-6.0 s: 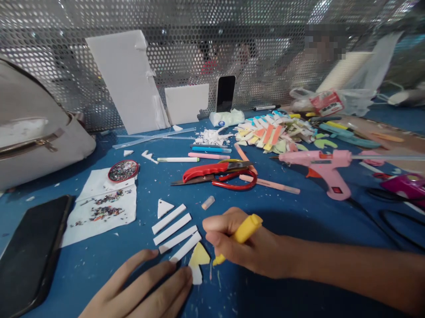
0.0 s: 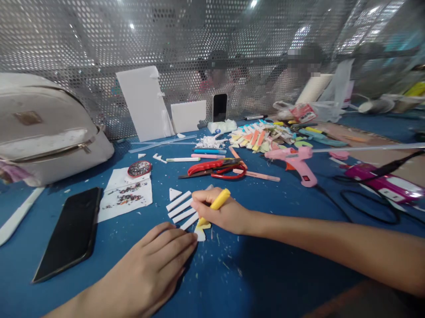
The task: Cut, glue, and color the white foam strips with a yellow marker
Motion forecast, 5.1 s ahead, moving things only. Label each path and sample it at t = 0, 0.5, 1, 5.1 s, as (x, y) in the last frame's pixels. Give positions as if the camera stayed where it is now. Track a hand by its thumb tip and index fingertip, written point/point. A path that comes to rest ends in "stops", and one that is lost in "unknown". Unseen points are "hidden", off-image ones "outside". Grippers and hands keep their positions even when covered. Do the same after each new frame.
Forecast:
yellow marker: (215, 205) (216, 204) (216, 205) (231, 196)
left hand: (180, 265)/(204, 245) (181, 262)/(204, 244) (181, 264)/(204, 244) (192, 259)/(201, 245)
right hand: (189, 203)/(211, 211) (190, 200)/(211, 209) (188, 201)/(211, 210) (217, 192)/(206, 193)

